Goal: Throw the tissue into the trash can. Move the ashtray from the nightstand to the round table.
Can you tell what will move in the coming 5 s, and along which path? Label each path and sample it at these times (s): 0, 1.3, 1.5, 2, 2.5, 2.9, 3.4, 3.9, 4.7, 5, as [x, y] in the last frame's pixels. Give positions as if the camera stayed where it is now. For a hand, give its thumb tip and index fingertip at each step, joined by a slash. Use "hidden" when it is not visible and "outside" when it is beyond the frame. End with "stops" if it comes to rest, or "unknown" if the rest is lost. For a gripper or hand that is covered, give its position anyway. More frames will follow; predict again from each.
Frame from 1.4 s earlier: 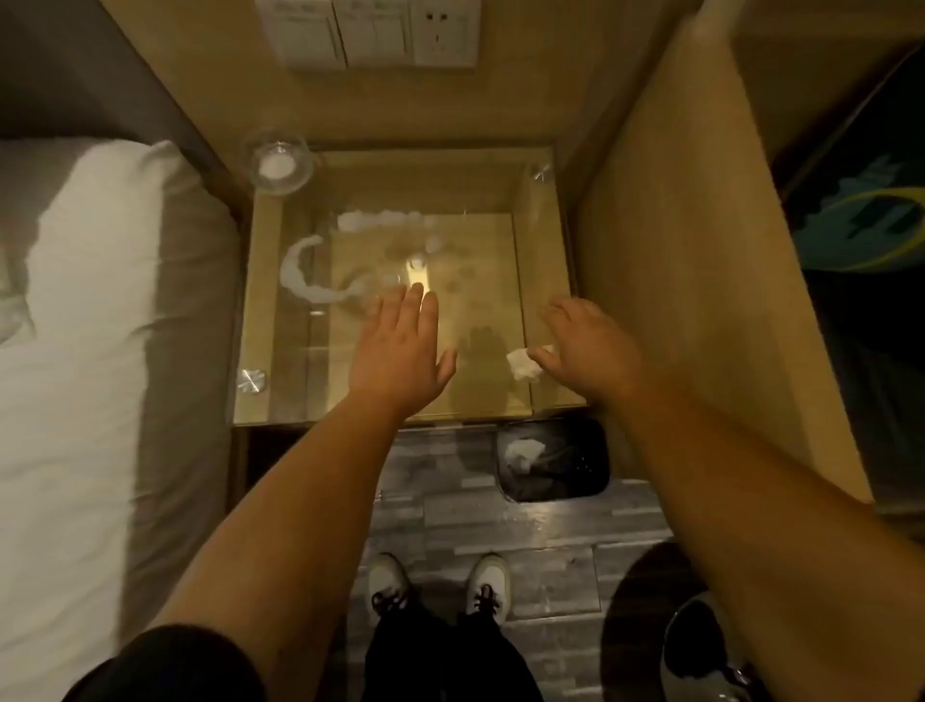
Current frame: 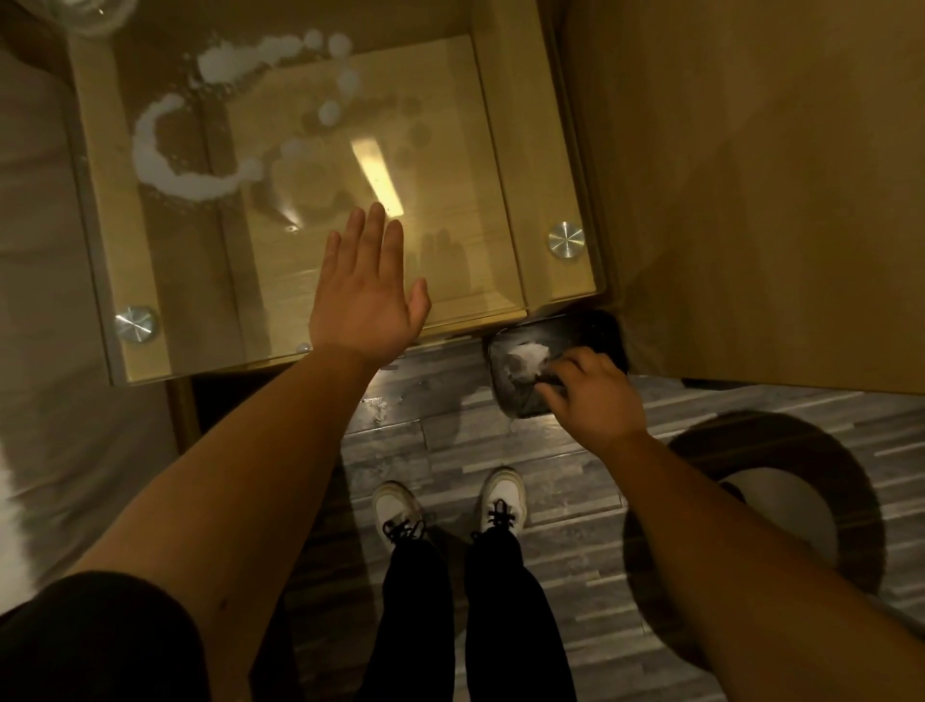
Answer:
clear glass ashtray: [92, 10] [92, 10] [92, 10] [92, 10] [92, 10] outside outside outside outside outside
left hand: [419, 278]/[389, 226] [293, 264]/[217, 191] [212, 242]/[131, 163] [86, 119]/outside [77, 30]/outside [87, 11]/outside outside outside outside outside
right hand: [543, 387]/[557, 376] [371, 225]/[380, 139] [281, 195]/[283, 89] [133, 107]/[149, 6] [99, 33]/outside [104, 34]/outside outside unknown

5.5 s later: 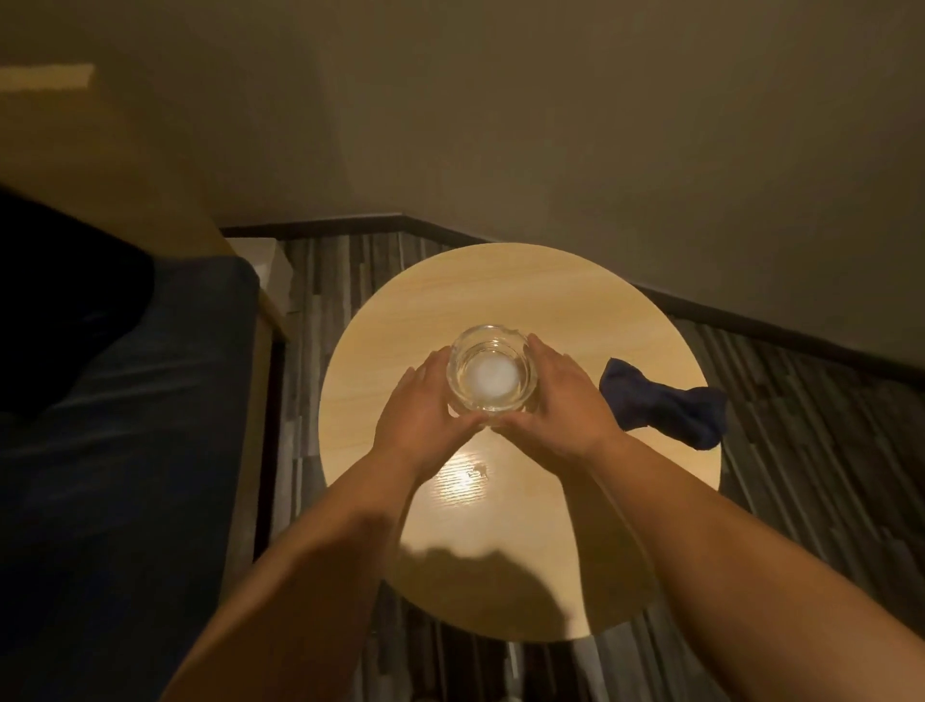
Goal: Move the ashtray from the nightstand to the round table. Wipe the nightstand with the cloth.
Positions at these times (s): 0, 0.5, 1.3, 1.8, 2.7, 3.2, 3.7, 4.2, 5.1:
dark blue cloth: [662, 405] [662, 405] [662, 405] [662, 405] [610, 364] outside hidden hidden hidden
left hand: [497, 410]/[466, 348] [489, 404]/[448, 344] [486, 405]/[445, 340] [623, 423]/[615, 352] [565, 394]/[572, 380] outside unknown
right hand: [481, 416]/[514, 336] [490, 411]/[522, 336] [627, 413]/[634, 359] [691, 434]/[712, 384] [708, 412]/[713, 358] [36, 552]/[52, 422] unknown

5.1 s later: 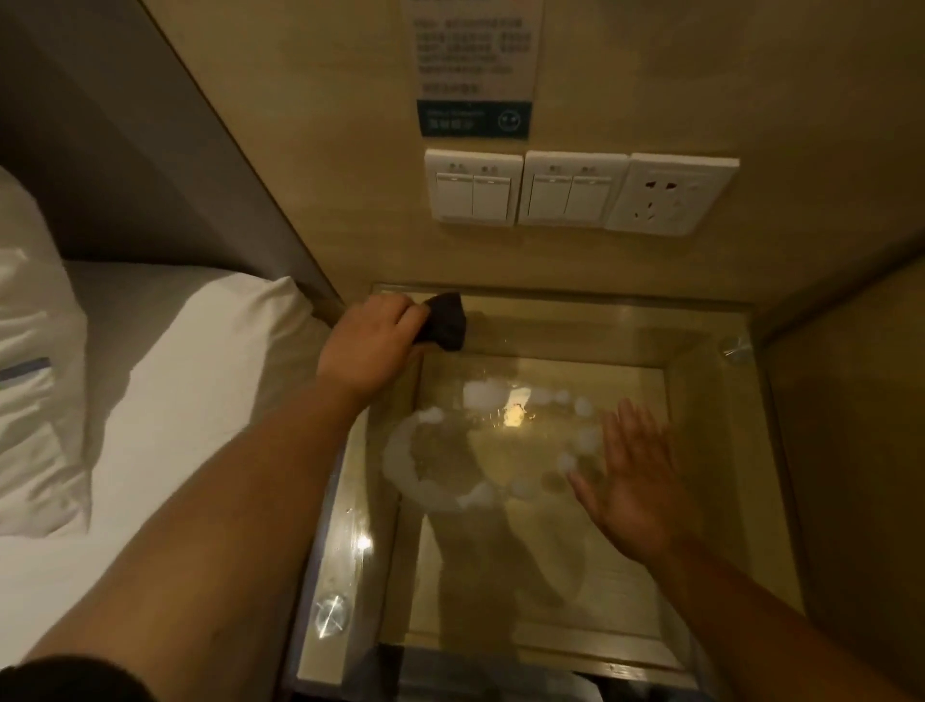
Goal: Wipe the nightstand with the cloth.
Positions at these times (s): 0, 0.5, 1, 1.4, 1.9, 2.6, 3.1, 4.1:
dark blue cloth: [437, 321] [415, 300] [392, 525] [384, 639] [393, 534] [451, 312] [450, 560] [492, 354]
left hand: [414, 346]/[411, 314] [416, 323]/[421, 289] [374, 580]/[390, 523] outside/[380, 647] [357, 552]/[373, 524] [461, 334]/[467, 300] [446, 625]/[462, 568] [484, 383]/[496, 372]

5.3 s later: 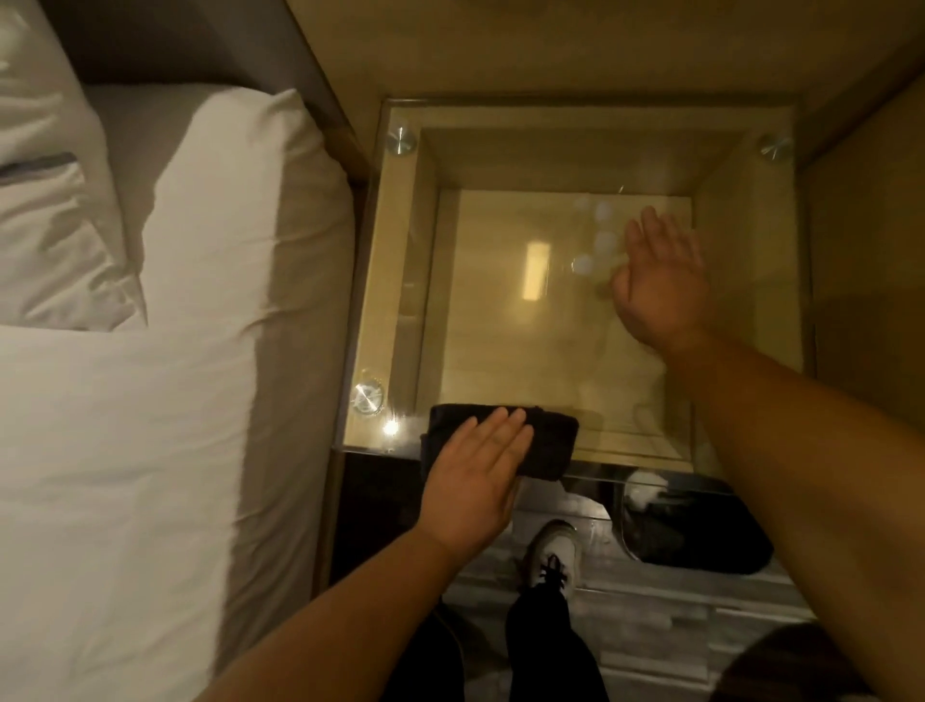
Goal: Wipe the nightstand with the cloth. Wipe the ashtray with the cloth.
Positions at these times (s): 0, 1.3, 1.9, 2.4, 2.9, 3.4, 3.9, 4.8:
dark blue cloth: [506, 439] [593, 144] [558, 440] [536, 485] [383, 411] [455, 381] [554, 453] hidden
left hand: [513, 475]/[524, 431] [608, 168]/[619, 128] [568, 487]/[584, 447] [502, 523]/[547, 482] [344, 434]/[367, 388] [425, 393]/[447, 374] [542, 431]/[551, 388] unknown
right hand: [623, 265]/[633, 223] [661, 279]/[685, 233] [677, 271]/[688, 231] [678, 271]/[689, 233] [676, 271]/[688, 231] [536, 337]/[558, 264] [622, 419]/[608, 395] unknown

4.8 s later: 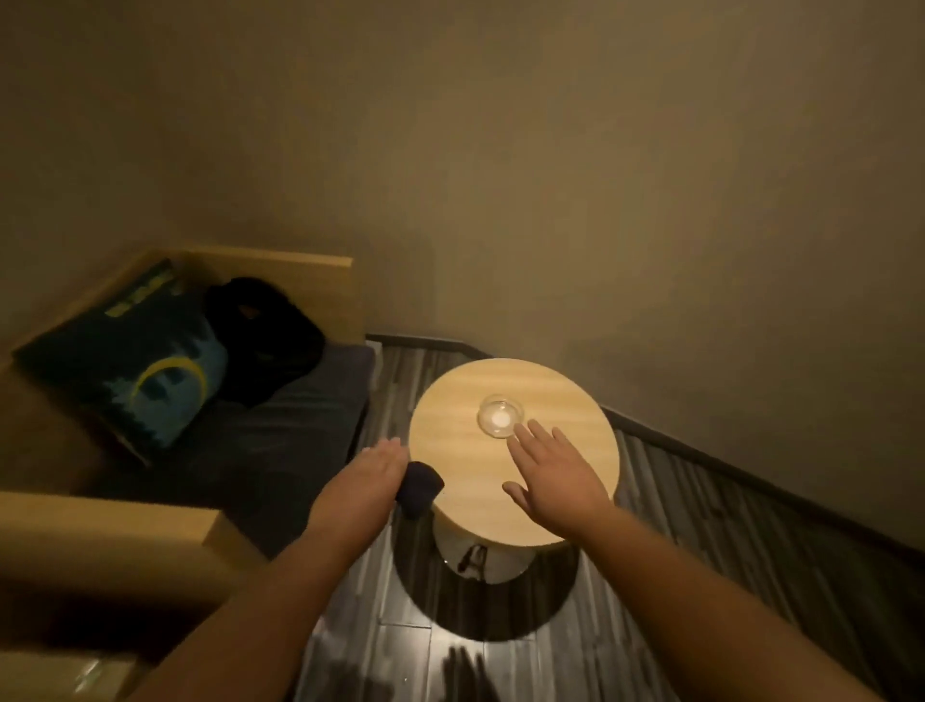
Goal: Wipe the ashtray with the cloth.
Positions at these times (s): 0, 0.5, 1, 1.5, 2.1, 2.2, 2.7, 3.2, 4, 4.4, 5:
clear glass ashtray: [500, 417] [500, 417] [500, 417] [500, 417] [503, 416] [504, 417] [502, 439] stops
dark blue cloth: [416, 488] [543, 429] [547, 471] [543, 467] [540, 461] [539, 461] [519, 422] [509, 437] [500, 437] stops
left hand: [381, 476]/[406, 433] [521, 434]/[530, 406] [572, 496]/[555, 459] [483, 425]/[480, 415] [497, 420]/[490, 395] [497, 421]/[490, 397] [495, 445]/[489, 420] stops
right hand: [502, 479]/[508, 432] [593, 445]/[597, 419] [591, 466]/[597, 446] [532, 482]/[528, 461] [523, 468]/[522, 455] [522, 467]/[521, 454] [517, 429]/[515, 417] [510, 440]/[505, 441] stops

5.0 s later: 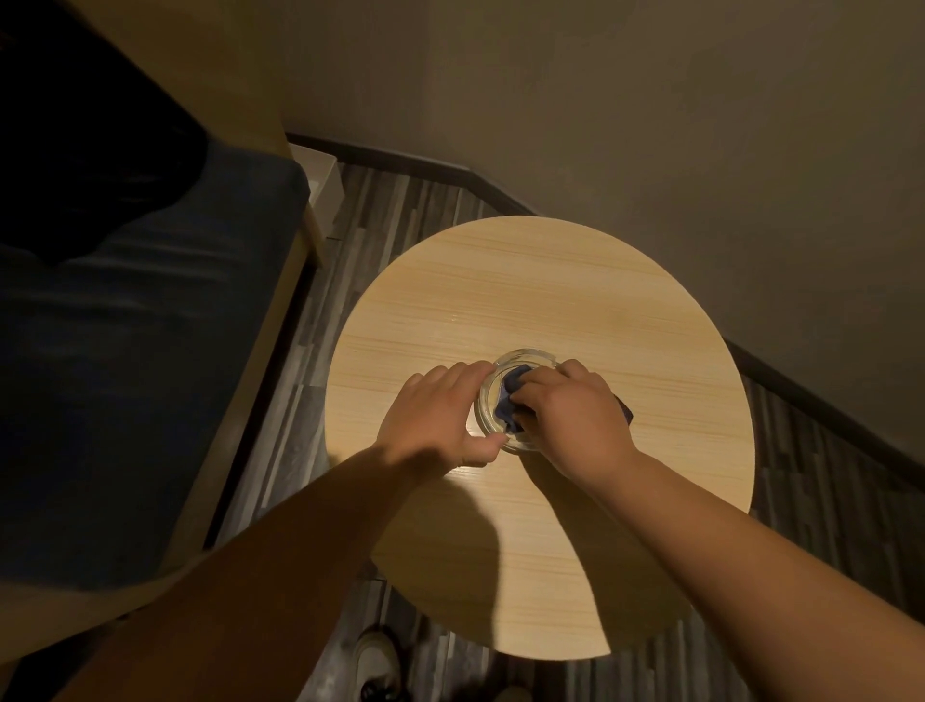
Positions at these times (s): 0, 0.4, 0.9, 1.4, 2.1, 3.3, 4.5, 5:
clear glass ashtray: [520, 400] [524, 400] [525, 399] [523, 399] [517, 394] [527, 392] [542, 403] [537, 402]
dark blue cloth: [513, 400] [539, 411] [530, 412] [532, 411] [503, 400] [576, 376] [586, 377] [564, 462]
left hand: [502, 431]/[493, 364] [505, 435]/[491, 363] [504, 436]/[488, 372] [506, 437]/[486, 372] [505, 434]/[487, 378] [512, 432]/[490, 360] [527, 350]/[502, 350] [512, 360]/[492, 368]
right hand: [523, 418]/[517, 414] [549, 413]/[530, 403] [549, 417]/[531, 408] [546, 413]/[532, 399] [514, 416]/[501, 403] [567, 326]/[556, 340] [557, 353]/[548, 342] [588, 419]/[573, 437]

